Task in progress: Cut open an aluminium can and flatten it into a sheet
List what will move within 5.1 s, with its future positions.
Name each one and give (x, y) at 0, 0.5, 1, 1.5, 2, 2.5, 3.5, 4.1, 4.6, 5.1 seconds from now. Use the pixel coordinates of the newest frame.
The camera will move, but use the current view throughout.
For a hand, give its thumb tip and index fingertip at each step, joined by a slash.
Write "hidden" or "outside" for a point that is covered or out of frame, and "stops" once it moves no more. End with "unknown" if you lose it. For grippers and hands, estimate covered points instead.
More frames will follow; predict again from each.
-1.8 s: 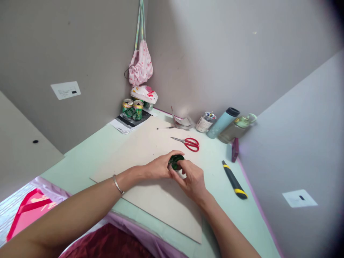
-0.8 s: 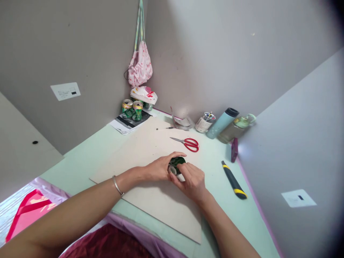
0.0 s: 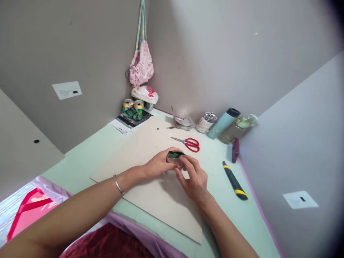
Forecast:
aluminium can sheet: (175, 159) (176, 157) (176, 160) (174, 153) (173, 142) (175, 177) (169, 156) stops
left hand: (181, 168)/(183, 154) (183, 162)/(180, 150) (182, 159)/(178, 158) (172, 141)/(176, 144) (166, 139)/(167, 139) (166, 149)/(173, 142) (164, 156)/(166, 148) stops
right hand: (177, 168)/(178, 158) (169, 166)/(169, 157) (171, 164)/(166, 167) (181, 157)/(172, 152) (200, 148)/(183, 149) (199, 151)/(200, 141) (175, 160)/(181, 142) (171, 163)/(176, 143) (170, 162)/(175, 142) (171, 163)/(175, 150)

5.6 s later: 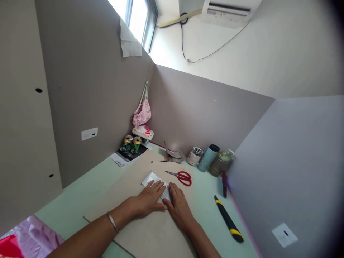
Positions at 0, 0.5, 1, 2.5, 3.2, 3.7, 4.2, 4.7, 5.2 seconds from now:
aluminium can sheet: (160, 187) (161, 187) (167, 193) (169, 195) (166, 197) (166, 199) (165, 197) stops
clear ballpoint pen: (169, 162) (169, 162) hidden (191, 181) (189, 188) (188, 192) (188, 189) (191, 190) (194, 189)
left hand: (166, 208)/(169, 191) (164, 205)/(168, 191) (164, 201)/(166, 192) (173, 197)/(175, 198) (172, 199)/(175, 199) (170, 203)/(176, 199) (172, 199)/(176, 197) stops
right hand: (165, 199)/(168, 184) (167, 198)/(169, 183) (160, 169)/(161, 163) (184, 180)/(182, 184) (180, 186)/(181, 194) (178, 191)/(179, 196) (181, 187)/(181, 194) (185, 187)/(185, 194) (187, 187)/(187, 195)

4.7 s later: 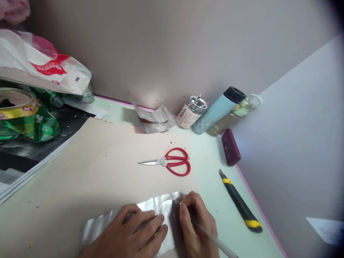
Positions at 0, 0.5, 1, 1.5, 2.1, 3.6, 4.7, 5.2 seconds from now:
aluminium can sheet: (142, 221) (141, 221) (141, 223) (140, 224) (140, 226) stops
clear ballpoint pen: (206, 231) (212, 228) (215, 234) (219, 234) (223, 231) (219, 238) (219, 233) (219, 236)
left hand: (157, 239)/(165, 228) (158, 236)/(166, 228) (157, 242)/(166, 229) (158, 247)/(168, 230) (155, 250)/(167, 230) (152, 254)/(167, 231) stops
right hand: (183, 201)/(184, 216) (187, 199)/(189, 215) (189, 205)/(192, 218) (192, 204)/(194, 219) (195, 203)/(196, 220) (191, 207)/(194, 223) stops

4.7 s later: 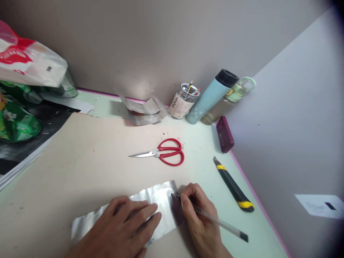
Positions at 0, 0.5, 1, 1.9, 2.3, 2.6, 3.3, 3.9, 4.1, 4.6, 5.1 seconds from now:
aluminium can sheet: (133, 217) (133, 218) (139, 217) (123, 240) (129, 212) (131, 208) (130, 212) stops
clear ballpoint pen: (210, 216) (210, 219) (211, 207) (171, 246) (200, 222) (185, 225) (178, 219) (183, 234) (177, 221) (175, 228) (174, 228)
left hand: (149, 239)/(160, 219) (147, 239)/(162, 218) (145, 243)/(163, 222) outside/(119, 231) outside/(124, 201) outside/(127, 197) outside/(124, 204) outside/(122, 204) outside/(123, 202) (129, 257)/(123, 203) (130, 257)/(124, 203)
right hand: (184, 193)/(186, 208) (183, 193)/(186, 209) (191, 183)/(183, 175) (162, 230)/(154, 220) (176, 206)/(160, 204) (153, 215)/(163, 220) (148, 207)/(162, 218) (148, 209)/(162, 223) (147, 205)/(160, 218) (144, 212)/(158, 224) (143, 215)/(156, 227)

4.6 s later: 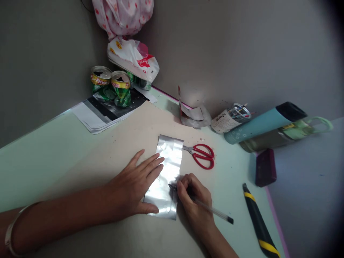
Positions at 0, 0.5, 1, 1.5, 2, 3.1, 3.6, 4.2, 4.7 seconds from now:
clear ballpoint pen: (201, 204) (200, 204) (199, 206) (198, 207) (197, 210) (201, 204) (203, 200) (202, 202) (201, 203)
right hand: (179, 182)/(187, 195) (177, 184)/(185, 196) (175, 187)/(183, 199) (173, 191)/(183, 203) (172, 197)/(183, 207) (178, 193)/(188, 203) (180, 181)/(189, 195) (180, 182)/(187, 194) (178, 184)/(186, 196)

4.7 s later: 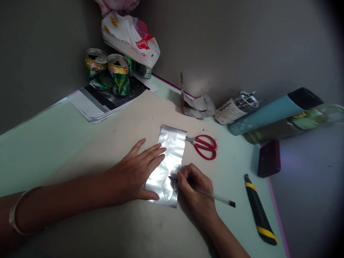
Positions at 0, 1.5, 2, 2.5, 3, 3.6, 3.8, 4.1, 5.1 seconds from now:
aluminium can sheet: (168, 166) (167, 165) (168, 164) (168, 164) (168, 164) (168, 164) (168, 165) (166, 166) (164, 173)
clear ballpoint pen: (202, 191) (198, 194) (198, 196) (198, 196) (198, 195) (198, 197) (202, 191) (209, 186) (199, 188)
left hand: (158, 196)/(167, 159) (156, 196)/(165, 159) (156, 196)/(165, 159) (156, 196)/(165, 158) (157, 195)/(165, 158) (158, 194)/(166, 159) (157, 194)/(166, 158) (157, 196)/(166, 159) (154, 219)/(158, 184)
right hand: (179, 173)/(187, 184) (174, 183)/(183, 192) (173, 186)/(183, 195) (174, 186)/(184, 196) (175, 183)/(184, 192) (174, 187)/(184, 197) (179, 181)/(190, 191) (189, 170)/(198, 182) (190, 171)/(183, 168)

